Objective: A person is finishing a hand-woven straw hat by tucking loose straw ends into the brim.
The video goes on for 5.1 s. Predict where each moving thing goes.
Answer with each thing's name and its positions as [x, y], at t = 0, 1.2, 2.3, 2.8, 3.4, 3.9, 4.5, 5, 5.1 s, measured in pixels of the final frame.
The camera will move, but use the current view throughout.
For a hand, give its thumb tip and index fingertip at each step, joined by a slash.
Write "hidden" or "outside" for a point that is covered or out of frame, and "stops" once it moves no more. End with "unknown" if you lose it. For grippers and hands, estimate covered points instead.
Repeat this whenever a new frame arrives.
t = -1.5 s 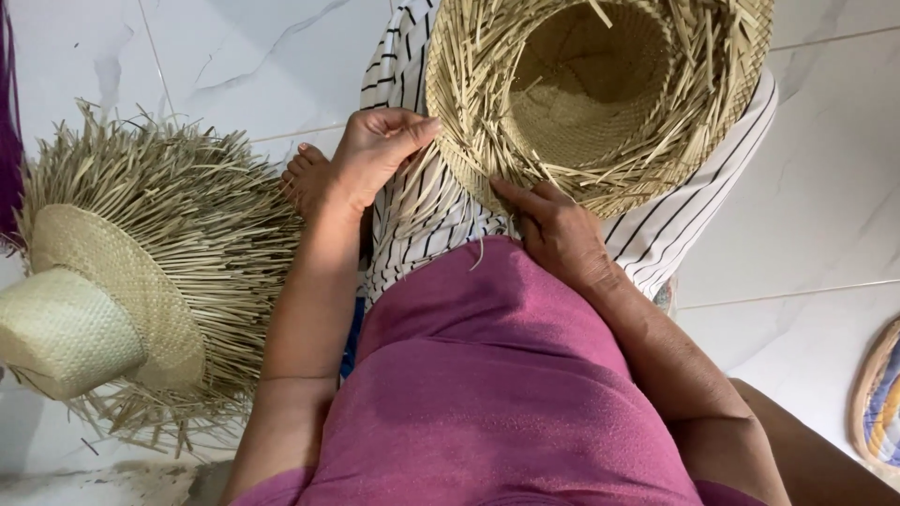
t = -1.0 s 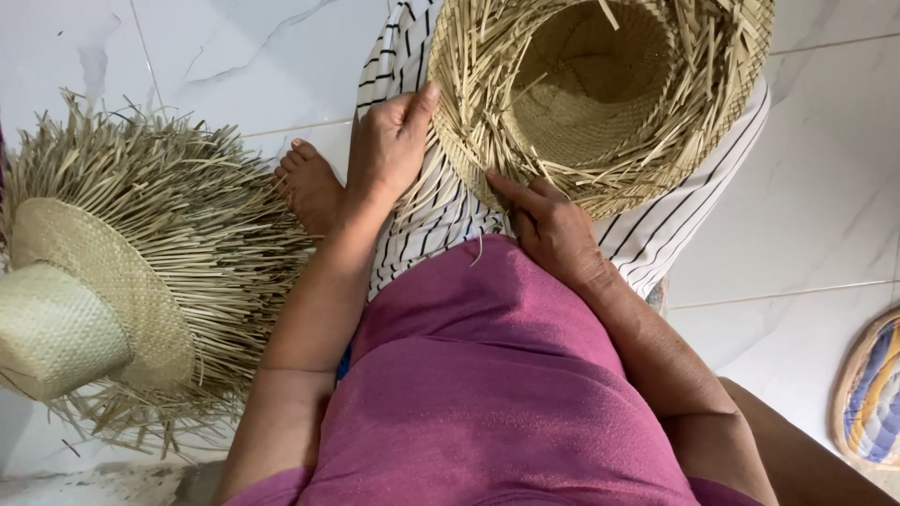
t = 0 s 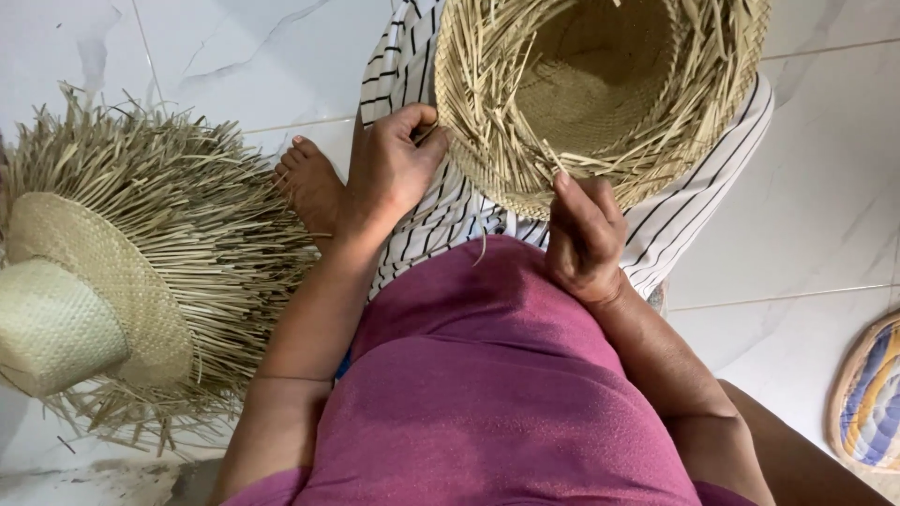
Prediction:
left hand: [446, 140]/[443, 137] [441, 144]/[438, 121] [435, 146]/[453, 130] [409, 240]/[425, 223] [434, 143]/[437, 143] [378, 265]/[388, 272] [439, 166]/[440, 159] [432, 145]/[427, 140] [433, 144]/[427, 140]
right hand: [563, 204]/[555, 174] [484, 177]/[466, 153] [470, 168]/[468, 155] [468, 159]/[471, 158] [464, 162]/[468, 162] [467, 160]/[467, 157] [463, 161]/[463, 150] [466, 162]/[471, 160] [466, 162]/[468, 158]

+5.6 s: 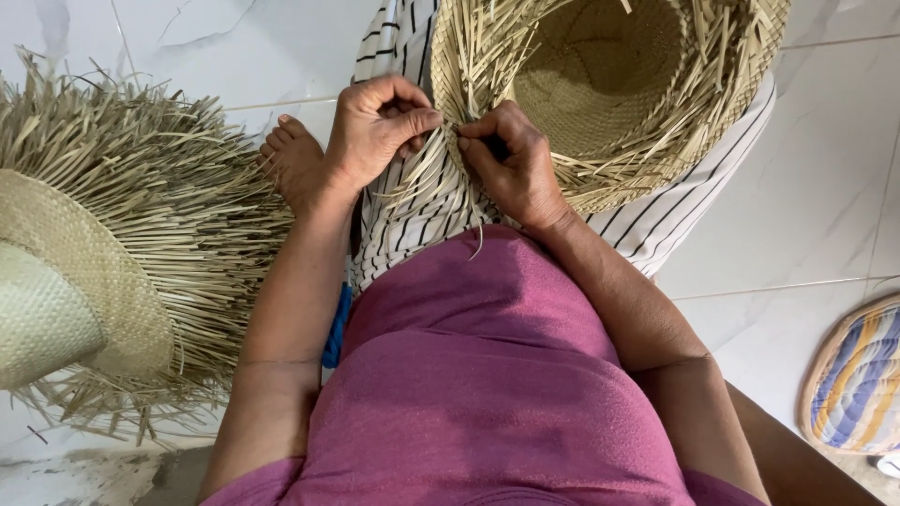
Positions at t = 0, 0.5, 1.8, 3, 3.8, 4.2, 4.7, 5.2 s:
woven straw hat with folded-in straw ends: [605, 73] [605, 70] [604, 64] [607, 64] [608, 60] [606, 36] outside [527, 57]
left hand: [435, 120]/[427, 114] [406, 111]/[386, 68] [435, 103]/[439, 109] [465, 15]/[465, 16] [472, 46]/[486, 65] [451, 48]/[452, 83] [551, 135]/[578, 133] [475, 176]/[495, 176]
right hand: [465, 143]/[468, 141] [470, 152]/[458, 127] [510, 180]/[483, 145] [503, 178]/[480, 148] [505, 181]/[509, 134] [634, 165]/[620, 163] [615, 136]/[612, 128] [662, 185]/[661, 174]

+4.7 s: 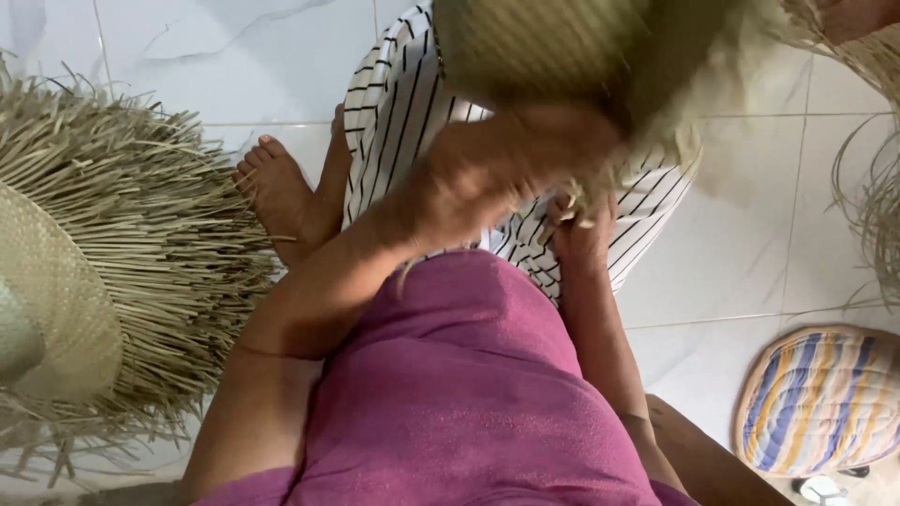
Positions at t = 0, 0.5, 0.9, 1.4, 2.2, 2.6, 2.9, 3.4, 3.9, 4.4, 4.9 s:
woven straw hat with folded-in straw ends: [598, 49] [524, 102] [534, 116] [610, 139] [553, 125] [549, 124] [553, 113] [550, 112] [544, 121] [546, 116] [553, 108]
left hand: [554, 171]/[584, 171] [469, 203]/[487, 204] [482, 213]/[489, 210] [462, 176]/[483, 151] [428, 187]/[427, 179] [406, 140]/[422, 127] [416, 148]/[423, 133] [416, 144]/[421, 131] [406, 148]/[412, 128] [418, 157]/[416, 115] [426, 159]/[430, 140]
right hand: [594, 178]/[591, 171] [631, 225]/[630, 215] [644, 245]/[647, 232] [767, 222]/[757, 192] [494, 187]/[493, 170] [472, 201]/[460, 174] [452, 192]/[441, 165] [513, 224]/[496, 211] [706, 371]/[677, 350] [627, 175]/[623, 166] [484, 206]/[466, 182]

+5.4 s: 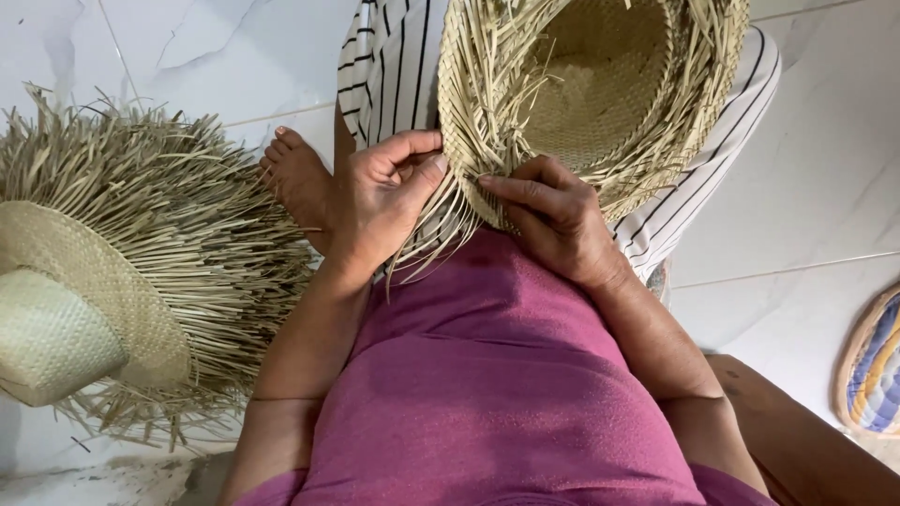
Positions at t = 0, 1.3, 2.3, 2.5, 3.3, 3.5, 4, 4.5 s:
left hand: [442, 163]/[450, 144] [468, 174]/[457, 169] [446, 178]/[468, 164] [437, 192]/[441, 113] [438, 160]/[446, 152] [439, 166]/[453, 166] [387, 243]/[379, 248] [437, 216]/[444, 221]
right hand: [505, 204]/[488, 187] [506, 206]/[492, 185] [501, 198]/[493, 188] [485, 190]/[482, 181] [478, 179]/[476, 169] [479, 180]/[476, 170] [484, 178]/[483, 176] [478, 179]/[477, 168]

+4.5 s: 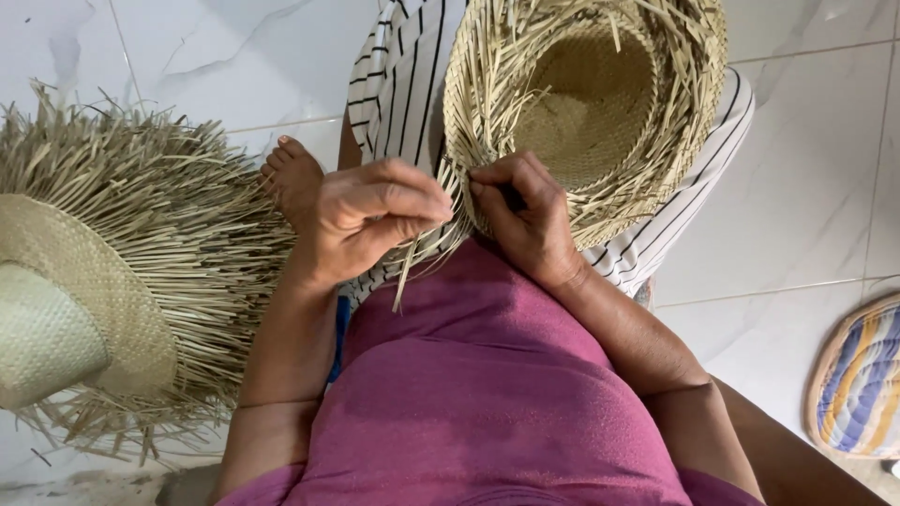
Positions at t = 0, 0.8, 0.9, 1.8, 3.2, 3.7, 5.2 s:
woven straw hat with folded-in straw ends: [585, 110] [584, 109] [583, 108] [586, 105] [580, 105] [583, 104] [577, 81]
left hand: [438, 218]/[445, 222] [434, 189]/[441, 177] [430, 193]/[442, 181] [407, 151]/[419, 140] [438, 168]/[437, 162] [438, 164]/[438, 160] [416, 101]/[404, 95]
right hand: [478, 188]/[477, 178] [477, 188]/[474, 178] [478, 189]/[475, 179] [479, 189]/[478, 178] [476, 191]/[474, 180] [477, 192]/[475, 179] [450, 143]/[440, 114]

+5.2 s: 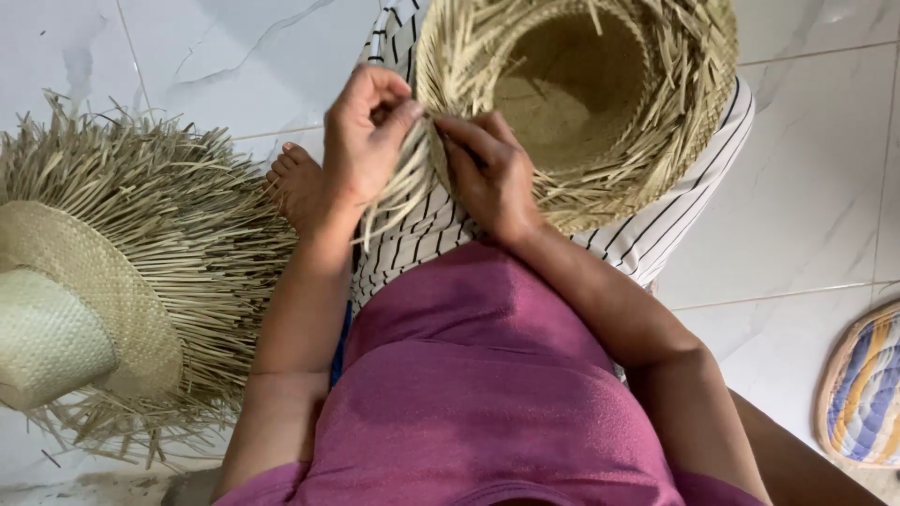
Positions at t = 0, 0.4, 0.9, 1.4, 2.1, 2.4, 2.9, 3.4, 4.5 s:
woven straw hat with folded-in straw ends: [574, 90] [570, 83] [564, 70] [550, 61] [554, 51] [551, 55] [551, 52] [567, 45] [569, 50]
left hand: [418, 108]/[407, 101] [416, 137]/[405, 173] [412, 197]/[410, 127] [430, 120]/[430, 132] [423, 117]/[426, 135] [419, 116]/[423, 133] [402, 119]/[406, 115] [420, 80]/[413, 106] [430, 62]/[435, 63]
right hand: [451, 149]/[442, 120] [447, 145]/[434, 124] [451, 157]/[435, 136] [443, 149]/[431, 137] [486, 184]/[446, 151] [495, 192]/[458, 159] [496, 194]/[457, 159] [498, 183]/[463, 150] [501, 183]/[468, 150]

